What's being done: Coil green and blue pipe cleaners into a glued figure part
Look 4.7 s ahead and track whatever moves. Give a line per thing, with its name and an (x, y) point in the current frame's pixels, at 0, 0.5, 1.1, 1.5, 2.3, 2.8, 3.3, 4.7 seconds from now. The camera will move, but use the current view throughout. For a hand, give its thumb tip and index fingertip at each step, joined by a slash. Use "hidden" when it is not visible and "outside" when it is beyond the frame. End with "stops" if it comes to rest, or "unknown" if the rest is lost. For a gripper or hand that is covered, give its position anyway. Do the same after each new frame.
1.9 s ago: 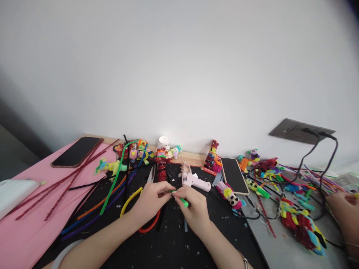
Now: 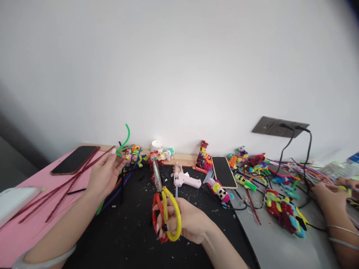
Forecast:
green pipe cleaner coil: (119, 152) (135, 161) (143, 166) (145, 169) (145, 173) (138, 175) (130, 176) (171, 183)
red and yellow scissors: (163, 202) (167, 199) (164, 196) (159, 196) (157, 195) (150, 199) (140, 200) (143, 205)
short green pipe cleaner length: (128, 136) (151, 158) (162, 167) (165, 167) (155, 156) (152, 158) (143, 163) (138, 160)
left hand: (116, 151)/(118, 152) (136, 160)/(136, 158) (141, 170)/(141, 162) (146, 171)/(146, 167) (146, 173)/(149, 181) (138, 175)/(137, 185) (129, 175)/(128, 186) (171, 180)/(167, 191)
right hand: (165, 232)/(159, 211) (166, 200)/(166, 214) (158, 200)/(165, 206) (156, 201)/(162, 203) (160, 199)/(165, 196) (150, 202)/(155, 201) (140, 200)/(143, 206) (174, 178)/(175, 189)

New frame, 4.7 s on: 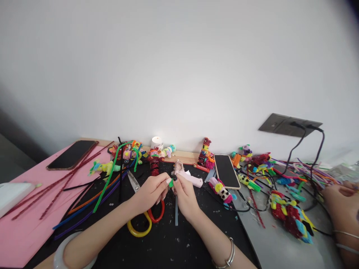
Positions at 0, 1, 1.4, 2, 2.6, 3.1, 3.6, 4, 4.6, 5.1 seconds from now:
green pipe cleaner coil: (171, 183) (164, 174) (164, 174) (164, 175) (172, 186) (171, 185) (172, 184) (173, 185) (173, 184) (174, 189)
red lighter: (202, 169) (198, 167) (197, 167) (201, 163) (185, 185) (185, 179) (185, 189) stops
left hand: (171, 180)/(168, 191) (162, 174)/(164, 175) (162, 173)/(163, 180) (161, 174)/(160, 183) (168, 186)/(167, 195) (168, 185)/(166, 193) (169, 185)/(165, 193) (170, 186)/(167, 194) (169, 185)/(167, 193) (170, 188)/(168, 197)
right hand: (175, 178)/(175, 190) (197, 167)/(194, 165) (204, 169)/(202, 167) (203, 166)/(200, 164) (176, 183)/(175, 188) (180, 179)/(181, 184) (185, 178)/(185, 197) (183, 182)/(185, 197) (181, 184)/(184, 199) (184, 182)/(185, 196)

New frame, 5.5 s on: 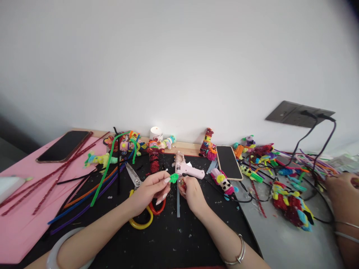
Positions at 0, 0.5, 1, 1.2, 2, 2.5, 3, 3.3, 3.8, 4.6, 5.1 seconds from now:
green pipe cleaner coil: (174, 178) (176, 182) (177, 187) (176, 186) (176, 186) (176, 186) (177, 187) (177, 186) (176, 186) (175, 181) (174, 178)

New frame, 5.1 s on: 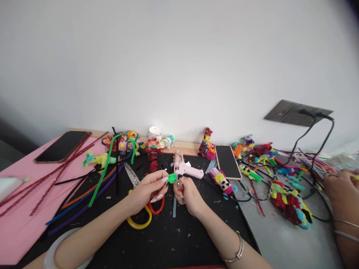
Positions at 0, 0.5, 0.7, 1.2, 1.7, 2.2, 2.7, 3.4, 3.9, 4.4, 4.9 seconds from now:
red lighter: (179, 185) (181, 183) (180, 183) (181, 182) (182, 182) (181, 182) (181, 182) (180, 183) (181, 182) (186, 180) (182, 181)
right hand: (178, 177)/(181, 194) (181, 173)/(181, 191) (181, 174)/(181, 192) (181, 173)/(181, 191) (182, 171)/(181, 190) (181, 174)/(181, 191) (181, 172)/(181, 191) (179, 176)/(180, 191) (180, 174)/(181, 190) (187, 168)/(184, 187) (183, 172)/(184, 188)

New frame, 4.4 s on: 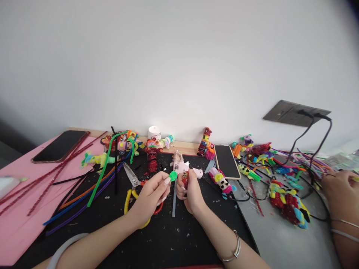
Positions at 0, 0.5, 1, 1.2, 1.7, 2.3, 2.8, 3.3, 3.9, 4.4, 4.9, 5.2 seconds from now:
left hand: (170, 178)/(169, 189) (168, 182)/(170, 186) (168, 182)/(171, 187) (168, 183)/(171, 187) (168, 183)/(171, 185) (169, 183)/(171, 184) (168, 181)/(170, 183) (168, 181)/(169, 184) (169, 181)/(170, 185) (169, 185)/(171, 186) stops
right hand: (186, 168)/(183, 187) (182, 172)/(183, 188) (182, 171)/(184, 188) (184, 169)/(184, 189) (181, 174)/(184, 187) (180, 174)/(183, 188) (179, 175)/(183, 187) (186, 168)/(184, 184) (184, 169)/(185, 186) (183, 172)/(184, 187) (184, 170)/(185, 187) (182, 173)/(184, 186)

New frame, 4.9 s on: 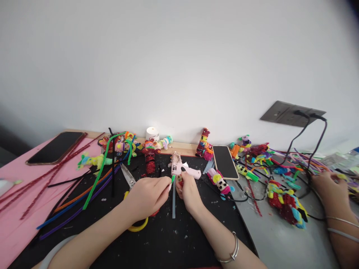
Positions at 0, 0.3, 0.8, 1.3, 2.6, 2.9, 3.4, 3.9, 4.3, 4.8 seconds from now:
green pipe cleaner coil: (173, 179) (174, 179) (174, 178) (175, 177) (176, 164) (180, 169) (181, 169) (178, 167) (180, 173) (180, 173)
red lighter: (181, 181) (180, 181) (181, 180) (180, 180) (190, 169) (192, 171) (193, 170) (189, 177) (187, 179) (186, 179)
left hand: (168, 187)/(169, 188) (168, 187)/(169, 189) (169, 186)/(169, 189) (170, 185)/(170, 187) (173, 167)/(173, 172) (176, 172)/(176, 177) (176, 171)/(178, 174) (172, 171)/(175, 172) (175, 178)/(178, 176) (174, 179)/(179, 176)
right hand: (182, 171)/(183, 188) (180, 174)/(182, 187) (181, 171)/(182, 184) (180, 175)/(182, 187) (184, 169)/(184, 171) (183, 169)/(184, 169) (183, 169)/(185, 171) (190, 167)/(184, 173) (187, 169)/(186, 185) (187, 169)/(188, 184)

